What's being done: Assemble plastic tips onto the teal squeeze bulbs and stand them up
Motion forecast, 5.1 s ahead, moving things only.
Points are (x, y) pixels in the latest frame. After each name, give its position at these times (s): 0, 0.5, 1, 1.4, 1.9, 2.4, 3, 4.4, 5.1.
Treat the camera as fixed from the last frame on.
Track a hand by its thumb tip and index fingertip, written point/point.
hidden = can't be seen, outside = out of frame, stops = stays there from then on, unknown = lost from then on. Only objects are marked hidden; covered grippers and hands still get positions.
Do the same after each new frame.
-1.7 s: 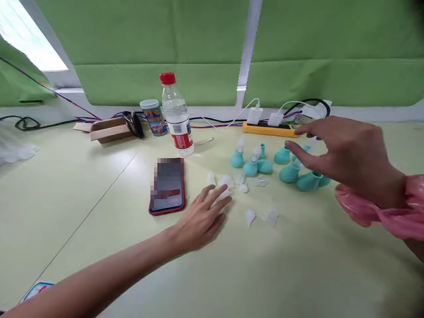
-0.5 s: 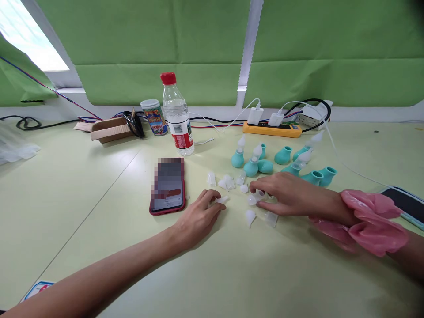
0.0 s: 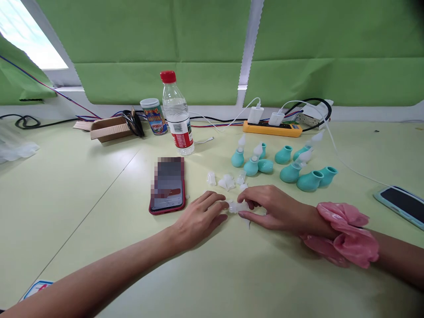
clear plastic tube: (238, 208) (233, 214) (233, 214) (233, 214) (231, 211) (230, 212) (228, 212) stops
right hand: (242, 213)/(240, 206) (253, 200)/(244, 197) (275, 197)/(270, 200) (253, 203)/(246, 204) (240, 215)/(232, 215) (240, 217)/(236, 219) (240, 215)/(237, 216) (238, 216)/(236, 218) (238, 214)/(233, 216)

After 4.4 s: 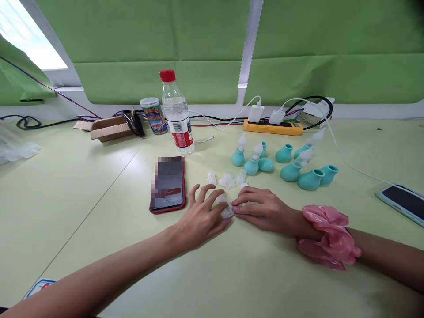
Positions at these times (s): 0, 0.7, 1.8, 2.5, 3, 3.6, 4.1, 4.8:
right hand: (239, 214)/(236, 217) (238, 213)/(234, 215) (237, 216)/(230, 213) (236, 220)/(232, 207) (236, 219)/(232, 209) (235, 220)/(227, 209) (235, 220)/(225, 205) (250, 192)/(247, 191)

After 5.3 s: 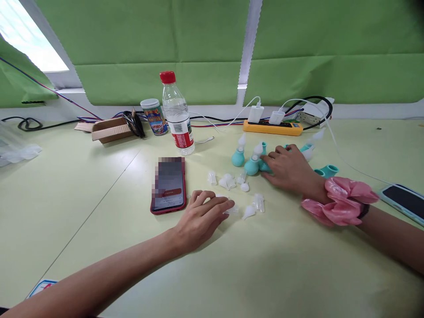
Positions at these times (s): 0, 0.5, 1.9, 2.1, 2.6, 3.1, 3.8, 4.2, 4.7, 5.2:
teal squeeze bulb: (265, 165) (281, 182) (255, 209) (258, 212) (258, 221) (258, 223) (264, 203) (262, 204) (260, 209) (258, 217)
clear plastic tube: (233, 210) (229, 202) (230, 209) (232, 213) (235, 226) (237, 231) (241, 205) (238, 203) (237, 206) (237, 209)
white pointed plastic tip: (221, 197) (221, 197) (221, 197) (221, 197) (221, 197) (221, 197) (217, 200) (225, 201) (225, 203) (226, 205)
left hand: (224, 213)/(234, 205) (221, 208)/(232, 195) (231, 217)/(229, 208) (232, 221)/(233, 211) (235, 234)/(240, 224) (234, 239)/(243, 223) (221, 204)/(223, 197) (221, 200)/(221, 197) (222, 200)/(219, 202) (223, 201)/(217, 206)
right hand: (263, 170)/(265, 161) (275, 189)/(279, 179) (248, 209)/(245, 205) (248, 213)/(246, 209) (257, 240)/(240, 224) (248, 246)/(239, 229) (248, 214)/(249, 214) (247, 212)/(249, 214) (246, 214)/(246, 216) (241, 220)/(241, 215)

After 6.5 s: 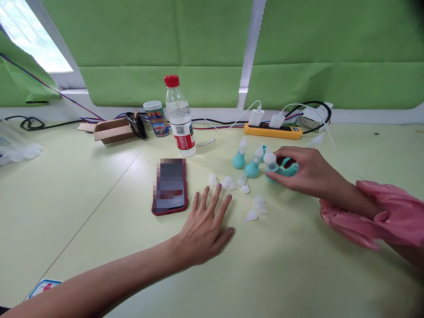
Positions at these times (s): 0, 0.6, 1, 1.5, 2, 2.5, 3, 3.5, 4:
clear plastic tube: (271, 165) (272, 161) (276, 160) stops
white pointed plastic tip: (269, 157) (274, 154) (280, 153) stops
white pointed plastic tip: (252, 216) (252, 216) (252, 216) (252, 216) (250, 209) (252, 203) (254, 204) stops
clear plastic tube: (261, 205) (261, 205) (261, 205) (251, 201) (243, 197) (236, 194) (233, 191) (233, 191) (237, 195)
left hand: (234, 231)/(233, 198) (232, 227)/(233, 197) (229, 223)/(229, 196) (233, 221)/(233, 193) (231, 204)/(236, 187) (223, 200)/(232, 195) (223, 204)/(231, 193) (219, 202)/(216, 198) (230, 208)/(238, 197)
right hand: (268, 172)/(269, 166) (271, 162)/(271, 149) (272, 158)/(272, 143) (241, 225)/(230, 191) (234, 207)/(228, 196) (236, 199)/(230, 191) (244, 192)/(241, 190) (243, 203)/(240, 205) (244, 198)/(242, 196)

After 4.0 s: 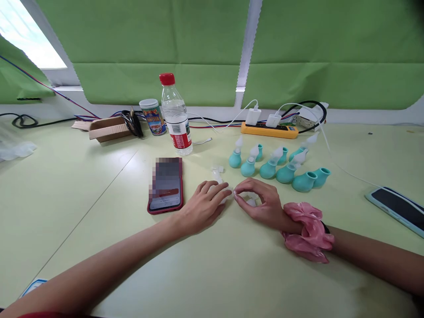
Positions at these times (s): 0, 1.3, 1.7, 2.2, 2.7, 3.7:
clear plastic tube: (232, 193) (229, 202) (227, 201) (228, 203) (236, 210) (232, 206)
left hand: (225, 206)/(233, 195) (228, 208)/(229, 208) (225, 210)/(224, 216) (223, 213)/(224, 219) (221, 221)/(228, 231) (229, 215)/(235, 203)
right hand: (239, 196)/(237, 194) (236, 201)/(236, 201) (239, 200)/(236, 203) (240, 206)/(239, 203) (237, 214)/(231, 208) (237, 211)/(235, 205)

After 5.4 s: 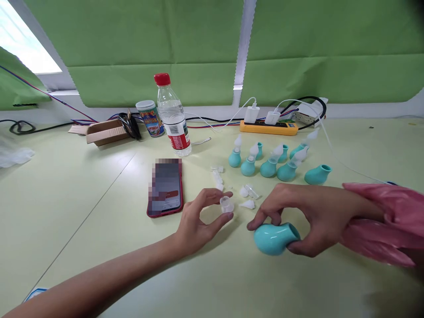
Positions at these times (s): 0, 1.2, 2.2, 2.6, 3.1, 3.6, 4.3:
teal squeeze bulb: hidden (250, 204) (270, 215) (266, 223) (266, 237) (274, 239) (264, 237)
white pointed plastic tip: (248, 204) (248, 204) (248, 204) (239, 217) (239, 228) (239, 222) (247, 232)
clear plastic tube: (227, 205) (227, 203) (254, 209) (247, 216) (248, 224) (257, 222) (249, 221)
left hand: (230, 217)/(225, 199) (233, 213)/(228, 198) (230, 215)/(232, 210) (230, 220)/(239, 218) (238, 212)/(234, 207) (234, 205)/(235, 201) (235, 209)/(237, 208)

